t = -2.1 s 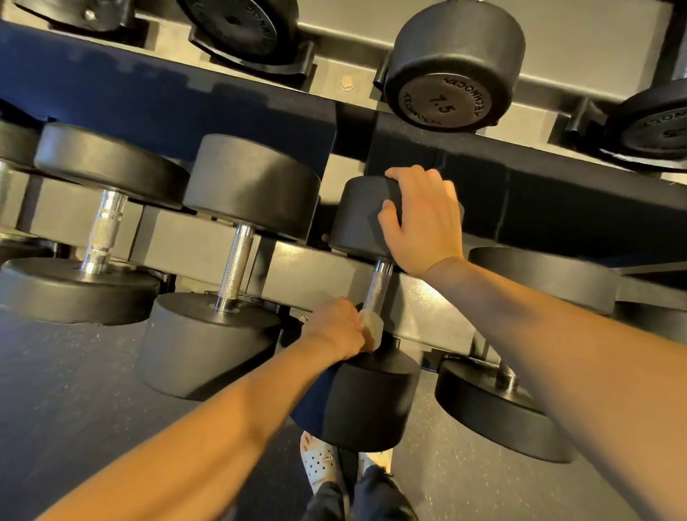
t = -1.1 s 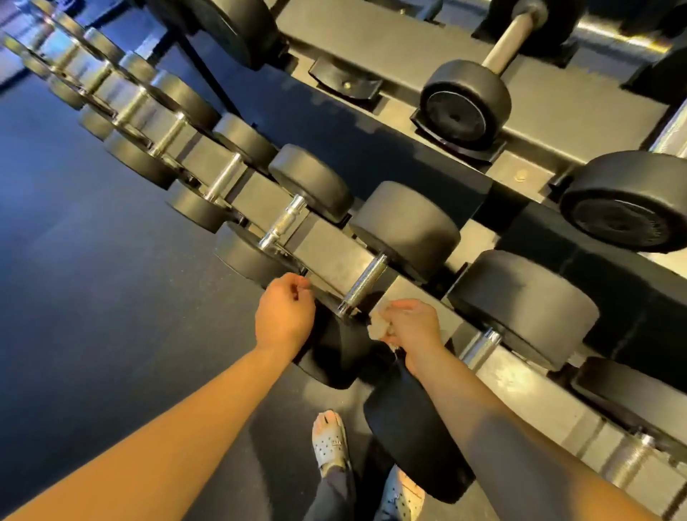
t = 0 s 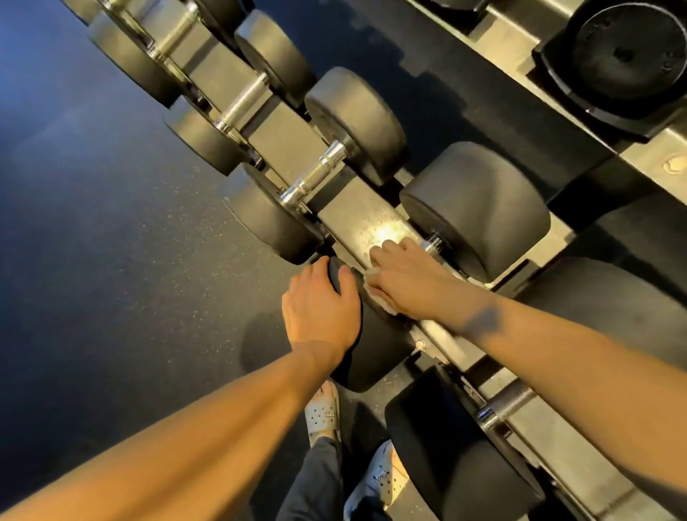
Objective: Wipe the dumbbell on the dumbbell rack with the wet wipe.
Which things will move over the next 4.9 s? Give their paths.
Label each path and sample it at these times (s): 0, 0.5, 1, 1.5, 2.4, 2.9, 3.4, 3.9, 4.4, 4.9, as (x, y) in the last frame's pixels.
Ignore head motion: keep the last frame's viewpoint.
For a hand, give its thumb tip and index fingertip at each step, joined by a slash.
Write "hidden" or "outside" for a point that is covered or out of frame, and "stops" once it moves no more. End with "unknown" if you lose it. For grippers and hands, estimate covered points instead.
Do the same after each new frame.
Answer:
crumpled off-white wet wipe: (376, 292) (376, 294) (374, 297) (402, 289) (394, 293) (398, 286) (398, 287) (427, 266) (443, 255) (412, 277)
right hand: (385, 294)/(382, 288) (405, 314)/(380, 293) (393, 301)/(379, 286) (410, 300)/(405, 291) (387, 302)/(385, 303) (392, 284)/(398, 293) (387, 287)/(390, 295) (412, 264)/(414, 272) (438, 246)/(434, 257) (397, 270)/(399, 281)

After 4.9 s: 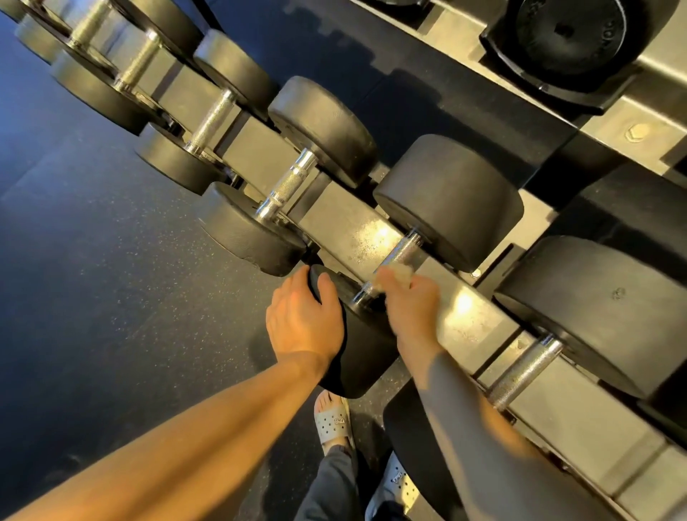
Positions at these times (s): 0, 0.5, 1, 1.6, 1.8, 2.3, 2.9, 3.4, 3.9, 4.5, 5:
crumpled off-white wet wipe: (395, 276) (385, 285) (422, 257) (397, 283) (403, 271) (403, 272) (407, 271) (375, 298) (383, 270) (386, 271) (393, 255)
left hand: (322, 271)/(314, 264) (320, 272)/(313, 263) (321, 271)/(318, 268) (320, 274)/(315, 269) (320, 273)/(311, 264) (322, 272)/(312, 264) (320, 273)/(313, 264) (322, 272)/(313, 262) (323, 271)/(313, 263) (323, 274)/(309, 265) (379, 246)/(387, 259)
right hand: (379, 271)/(382, 282) (380, 281)/(377, 284) (414, 269)/(410, 261) (402, 276)/(397, 271) (399, 276)/(391, 267) (406, 280)/(396, 261) (403, 279)/(397, 265) (390, 309)/(381, 303) (378, 266)/(381, 275) (399, 256)/(396, 273) (406, 245)/(390, 252)

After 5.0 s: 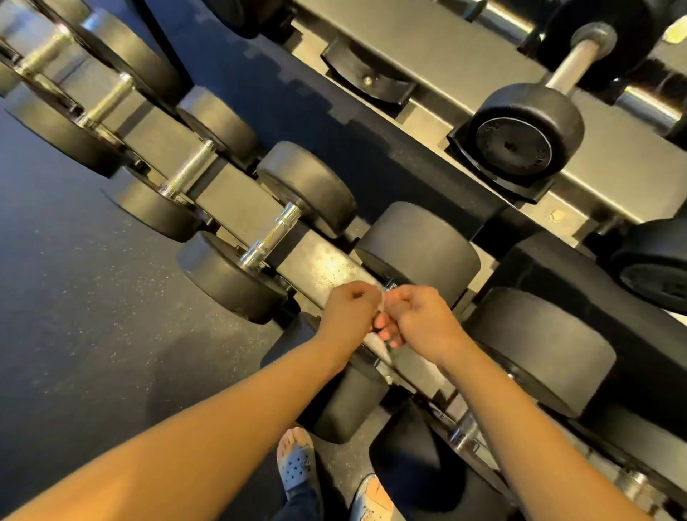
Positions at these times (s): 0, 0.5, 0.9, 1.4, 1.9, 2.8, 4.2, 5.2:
crumpled off-white wet wipe: (381, 306) (387, 298) (379, 305) (351, 339) (340, 335) (345, 334) (232, 246) (257, 242)
left hand: (367, 297)/(375, 310) (381, 284)/(386, 294) (377, 301)/(372, 306) (357, 335)/(348, 330) (341, 337)/(344, 338) (347, 329)/(338, 335) (196, 226)/(200, 230) (205, 234)/(197, 229)
right hand: (394, 298)/(379, 305) (410, 222)/(421, 205) (410, 225)/(419, 207) (409, 226)/(420, 208) (410, 225)/(420, 205) (409, 227)/(419, 207) (241, 244)/(239, 246) (258, 244)/(261, 250)

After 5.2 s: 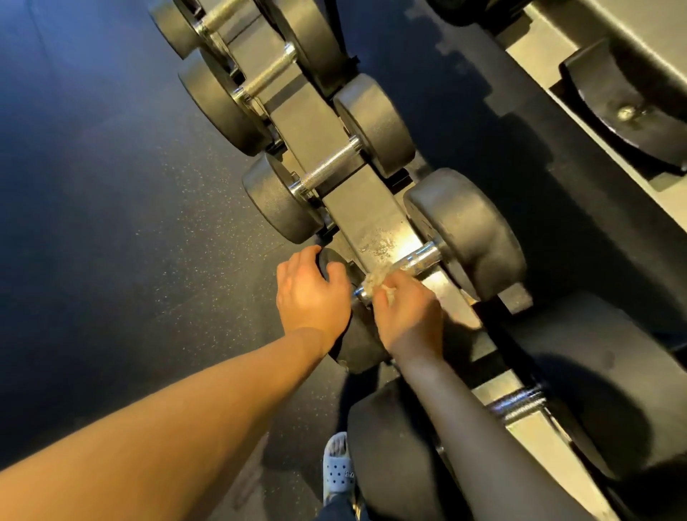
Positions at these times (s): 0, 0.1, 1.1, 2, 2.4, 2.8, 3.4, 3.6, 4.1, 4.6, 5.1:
crumpled off-white wet wipe: (379, 281) (374, 291) (376, 299) (351, 277) (359, 285) (367, 293) (391, 299) (420, 276) (403, 264) (369, 284) (386, 285)
right hand: (380, 284)/(381, 291) (371, 293)/(376, 300) (373, 309)/(369, 307) (356, 284)/(357, 283) (358, 277)/(365, 278) (378, 303)/(371, 295) (392, 295)/(388, 287) (424, 271)/(427, 265) (404, 269)/(411, 269) (378, 283)/(374, 272) (398, 276)/(392, 262)

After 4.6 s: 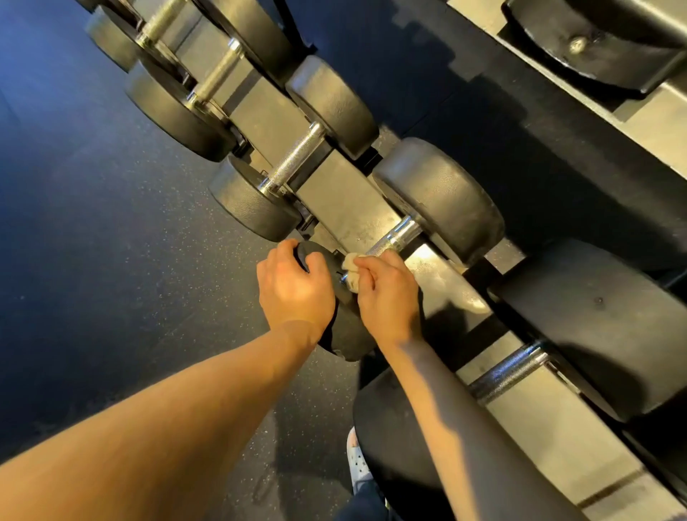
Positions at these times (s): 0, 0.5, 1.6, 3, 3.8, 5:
crumpled off-white wet wipe: (353, 270) (370, 268) (386, 242) (394, 232) (396, 226) (303, 216)
left hand: (308, 248)/(298, 238) (307, 251)/(296, 238) (383, 230)/(392, 235) (404, 243)/(410, 249) (394, 227)/(388, 225) (233, 146)/(236, 164)
right hand: (361, 267)/(356, 258) (381, 257)/(373, 244) (393, 242)/(370, 230) (469, 147)/(454, 166) (450, 234)/(435, 248) (313, 217)/(310, 233)

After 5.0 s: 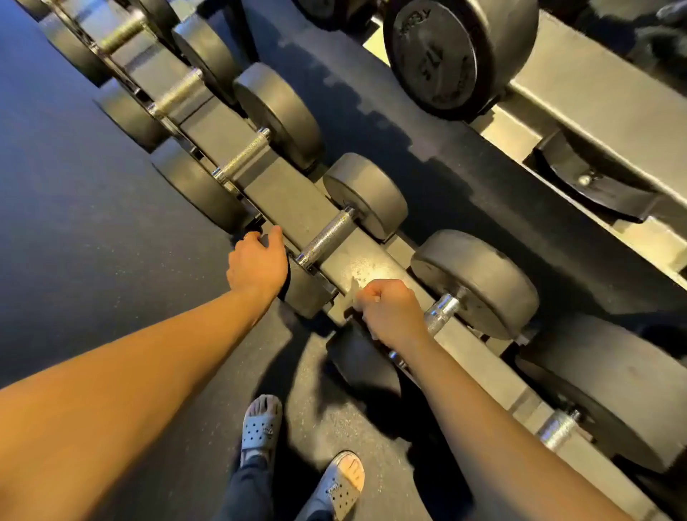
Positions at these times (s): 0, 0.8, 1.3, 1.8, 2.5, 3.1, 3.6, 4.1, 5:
crumpled off-white wet wipe: (353, 295) (295, 246) (295, 235) (296, 254) (321, 227) (338, 231) (321, 261) (326, 256) (317, 222)
right hand: (364, 296)/(361, 312) (304, 256)/(299, 251) (318, 270)/(300, 258) (304, 262)/(298, 255) (328, 234)/(332, 238) (341, 237)/(335, 235) (320, 255)/(311, 262) (325, 263)/(320, 269) (324, 218)/(328, 226)

